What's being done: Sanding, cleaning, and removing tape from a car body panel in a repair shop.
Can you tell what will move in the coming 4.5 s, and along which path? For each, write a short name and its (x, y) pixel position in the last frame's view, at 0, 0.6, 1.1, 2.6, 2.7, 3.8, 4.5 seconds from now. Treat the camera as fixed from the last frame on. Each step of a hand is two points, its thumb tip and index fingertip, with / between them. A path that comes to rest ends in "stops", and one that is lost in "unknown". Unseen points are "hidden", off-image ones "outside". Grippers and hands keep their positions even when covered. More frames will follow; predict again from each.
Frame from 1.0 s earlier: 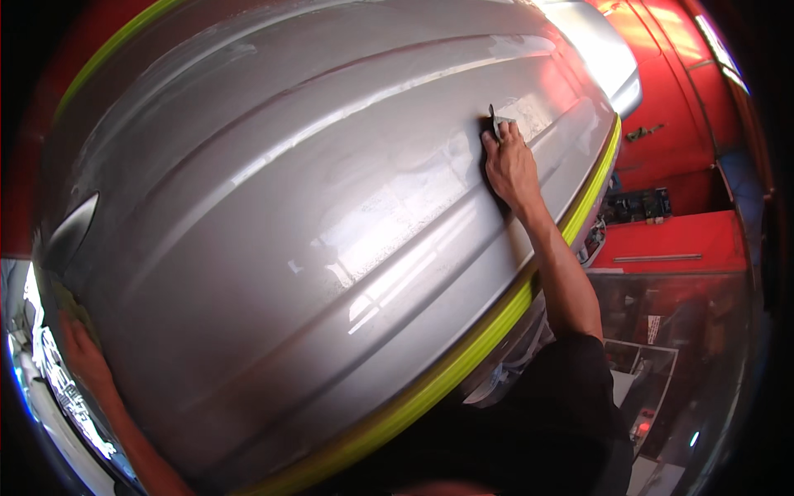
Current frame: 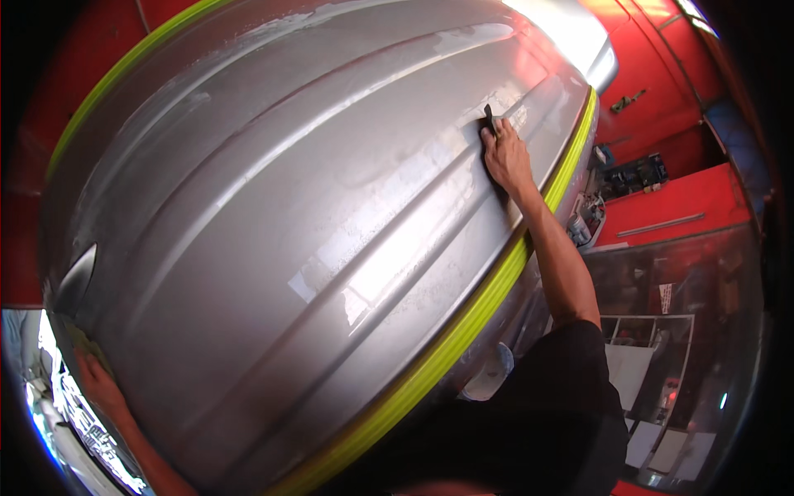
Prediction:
folded gray sandpaper: (491, 120) (486, 137) (506, 137) (322, 361) (314, 374) hidden (412, 362)
left hand: (88, 355)/(78, 346) (87, 352)/(76, 343) (87, 352)/(77, 343) (315, 410)/(297, 389) (318, 410)/(298, 389) (386, 445)/(372, 412) (273, 493)/(255, 478)
right hand: (490, 127)/(498, 124) (479, 141)/(499, 133) (493, 140)/(514, 141) (378, 376)/(363, 359) (364, 406)/(346, 395) (440, 346)/(428, 338) (421, 363)/(412, 357)

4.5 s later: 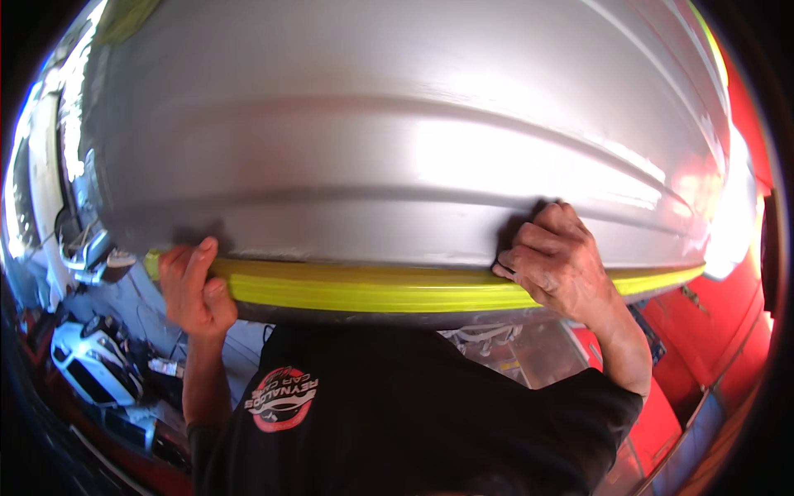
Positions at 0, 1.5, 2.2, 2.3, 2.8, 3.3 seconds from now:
left hand: (216, 276)/(208, 240) (172, 295)/(166, 258) (134, 262)/(124, 231) (132, 266)/(119, 236) unknown
right hand: (508, 276)/(514, 264) (261, 245)/(259, 240) (222, 237)/(212, 230) (197, 233)/(196, 232) (179, 236)/(174, 232) (189, 235)/(183, 227)

